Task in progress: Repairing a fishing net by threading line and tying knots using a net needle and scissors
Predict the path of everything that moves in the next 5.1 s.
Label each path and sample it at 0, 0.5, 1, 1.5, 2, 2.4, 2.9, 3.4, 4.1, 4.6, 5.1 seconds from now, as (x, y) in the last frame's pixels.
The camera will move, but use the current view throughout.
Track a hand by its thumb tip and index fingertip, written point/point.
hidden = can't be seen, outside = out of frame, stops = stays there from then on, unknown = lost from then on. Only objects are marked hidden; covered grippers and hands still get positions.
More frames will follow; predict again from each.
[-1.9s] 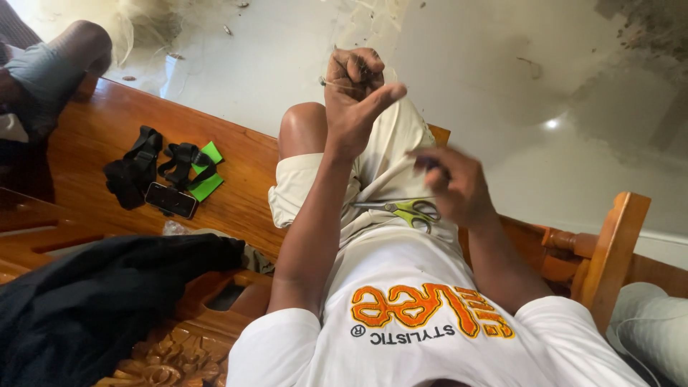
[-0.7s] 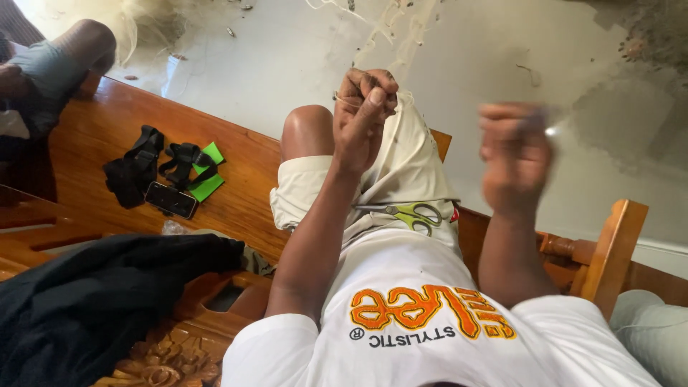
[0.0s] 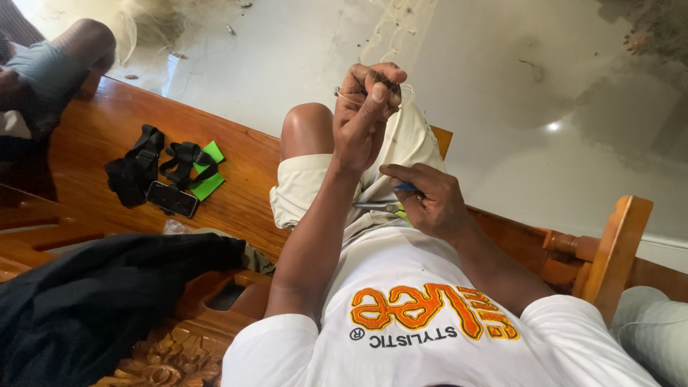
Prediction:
blue net needle: (406, 188) (412, 193) (442, 111) (402, 81) (417, 62) (413, 49) (389, 44) (520, 82) (465, 193) (449, 59) (438, 47)
nylon fishing net with weights: (385, 67) (378, 71) (371, 67) (374, 63) (379, 43) (388, 36) (384, 32) (377, 44) (384, 46) (392, 50) (387, 36)
left hand: (382, 91)/(375, 98) (386, 103)/(365, 106) (360, 80)/(353, 98) (369, 77)/(361, 96) (377, 54)/(364, 76) (388, 44)/(371, 67) (383, 46)/(375, 67) (363, 59)/(355, 75) (390, 68)/(367, 89) (397, 69)/(378, 75) (393, 54)/(375, 65)
right hand: (399, 186)/(384, 169) (412, 191)/(383, 185) (462, 115)/(432, 90) (413, 75)/(411, 75) (433, 58)/(432, 63) (427, 44)/(423, 57) (391, 48)/(385, 32) (494, 103)/(511, 63) (438, 181)/(425, 178) (457, 40)/(460, 29) (436, 28)/(461, 27)

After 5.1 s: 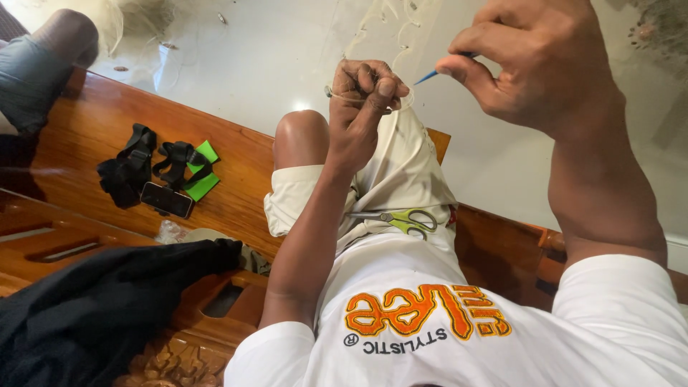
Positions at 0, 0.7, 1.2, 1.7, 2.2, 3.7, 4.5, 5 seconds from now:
blue net needle: (434, 73) (410, 89) (512, 119) (397, 177) (413, 85) (454, 124) (482, 51) (445, 157)
nylon fishing net with weights: (381, 62) (386, 51) (389, 47) (377, 56) (375, 57) (376, 69) (378, 71) (373, 74)
left hand: (387, 82)/(368, 91) (397, 80)/(378, 83) (380, 67)/(384, 64) (362, 77)/(370, 84) (361, 70)/(362, 90) (390, 104)/(368, 106) (397, 95)/(368, 102) (392, 102)/(365, 108)
right hand: (432, 54)/(459, 54) (406, 129)/(408, 84) (519, 115)/(507, 113) (383, 189)/(374, 176) (416, 81)/(426, 61) (431, 136)/(419, 130) (447, 69)/(425, 70) (411, 157)/(410, 157)

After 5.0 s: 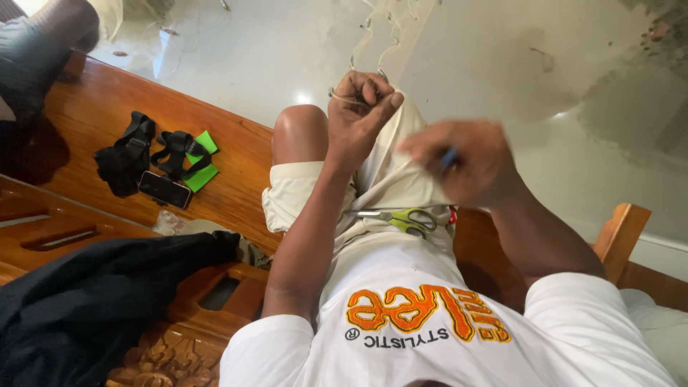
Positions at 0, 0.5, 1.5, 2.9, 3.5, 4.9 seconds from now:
blue net needle: (448, 159) (420, 90) (490, 134) (424, 188) (405, 92) (433, 182)
nylon fishing net with weights: (377, 67) (382, 65) (394, 60) (379, 73) (374, 71) (389, 65)
left hand: (396, 97)/(368, 103) (374, 80)/(374, 100) (399, 75)/(399, 89) (403, 110)/(370, 106) (372, 89)/(368, 111) (415, 95)/(386, 103)
right hand: (413, 157)/(412, 157) (432, 88)/(429, 75) (465, 122)/(469, 113) (414, 225)/(406, 178) (406, 84)/(424, 75) (418, 187)/(410, 180)

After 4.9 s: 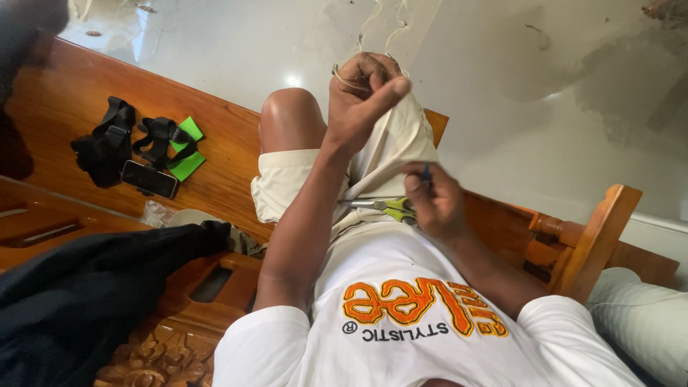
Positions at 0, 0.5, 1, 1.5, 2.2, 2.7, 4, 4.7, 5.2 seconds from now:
blue net needle: (426, 175) (456, 133) (451, 141) (435, 173) (384, 88) (371, 88) (387, 98) (391, 101) (371, 83)
green-handled scissors: (388, 205) (388, 205) (388, 205) (388, 205) (388, 205) (388, 205) (460, 95) (462, 92) (394, 203)
nylon fishing net with weights: (378, 52) (382, 41) (361, 46) (371, 33) (385, 41) (372, 39) (382, 43) (390, 46) (381, 0)
left hand: (407, 84)/(376, 93) (381, 60)/(392, 51) (333, 59)/(353, 70) (386, 77)/(363, 69) (385, 84)/(386, 79) (347, 55)/(358, 66) (364, 68)/(371, 79) (374, 72)/(381, 78) (351, 52)/(358, 59)
right hand: (411, 180)/(402, 172) (440, 155)/(445, 119) (449, 154)/(431, 132) (455, 174)/(402, 162) (403, 114)/(423, 74) (407, 204)/(406, 192) (471, 111)/(483, 82) (467, 104)/(480, 76) (421, 217)/(415, 207)

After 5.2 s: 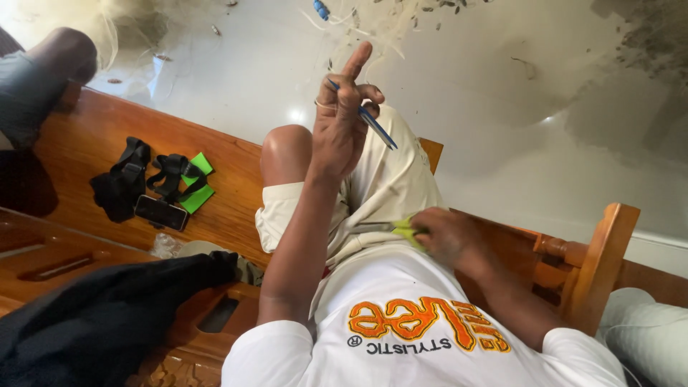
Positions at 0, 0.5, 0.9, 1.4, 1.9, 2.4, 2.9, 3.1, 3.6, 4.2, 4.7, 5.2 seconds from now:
blue net needle: (365, 116) (428, 113) (545, 121) (651, 150) (660, 172) (592, 153) (436, 218) (427, 225) (465, 177) (545, 75) (544, 65) (568, 58)
green-handled scissors: (396, 227) (403, 234) (403, 234) (403, 234) (403, 234) (403, 234) (403, 234) (403, 234) (436, 218) (524, 42) (523, 27) (548, 10)
nylon fishing net with weights: (371, 48) (413, 64) (440, 66) (497, 44) (503, 33) outside outside outside outside outside outside outside
left hand: (347, 91)/(354, 97) (439, 119)/(443, 118) (450, 124)/(451, 86) (471, 38)/(548, 11) (473, 30)/(526, 19) outside (464, 8)/(444, 14) (463, 1)/(428, 10) outside (441, 3)/(402, 13) (449, 13)/(410, 22) (459, 17)/(419, 17)
right hand: (422, 238)/(415, 229) (439, 138)/(442, 125) (528, 117)/(525, 115) (661, 115)/(664, 90) (671, 138)/(664, 138) (584, 120)/(579, 126) (427, 231)/(427, 224) (423, 239)/(419, 216) (436, 198)/(435, 216) (536, 71)/(551, 19) (563, 67)/(553, 7) (609, 61)/outside

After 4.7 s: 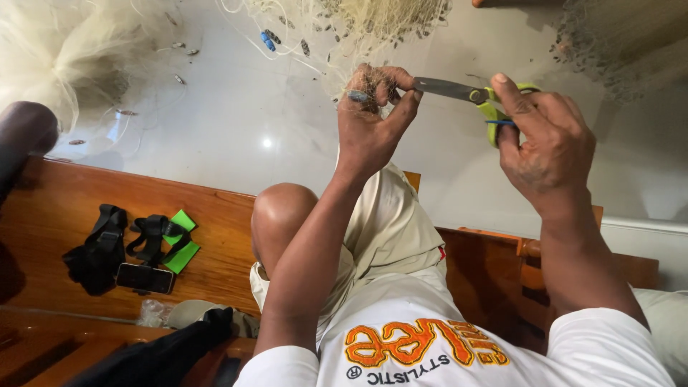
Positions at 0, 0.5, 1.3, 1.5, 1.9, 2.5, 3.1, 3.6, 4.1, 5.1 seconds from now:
blue net needle: (502, 123) (522, 117) (417, 263) (432, 230) (509, 53) (501, 61) hidden hidden hidden (478, 62)
green-handled scissors: (479, 96) (499, 90) (391, 256) stops
nylon fishing net with weights: (365, 77) (375, 75) (355, 62) (368, 71) (369, 74) (372, 72) (355, 68) (349, 72) (348, 73) (356, 67)
left hand: (413, 93)/(379, 105) (423, 98)/(387, 102) (394, 75)/(366, 83) (407, 88)/(383, 95) (409, 89)/(385, 96) (423, 77)/(390, 91) (407, 79)/(370, 89) (400, 85)/(362, 92) (398, 85)/(361, 92) (391, 77)/(371, 90)
right hand: (519, 121)/(502, 77) (557, 116)/(520, 69) (422, 266)/(407, 254) (463, 185)/(457, 180) (523, 47)/(491, 60) (517, 24)/(489, 45) outside/(641, 66) outside/(686, 75) outside (436, 61)/(441, 60)

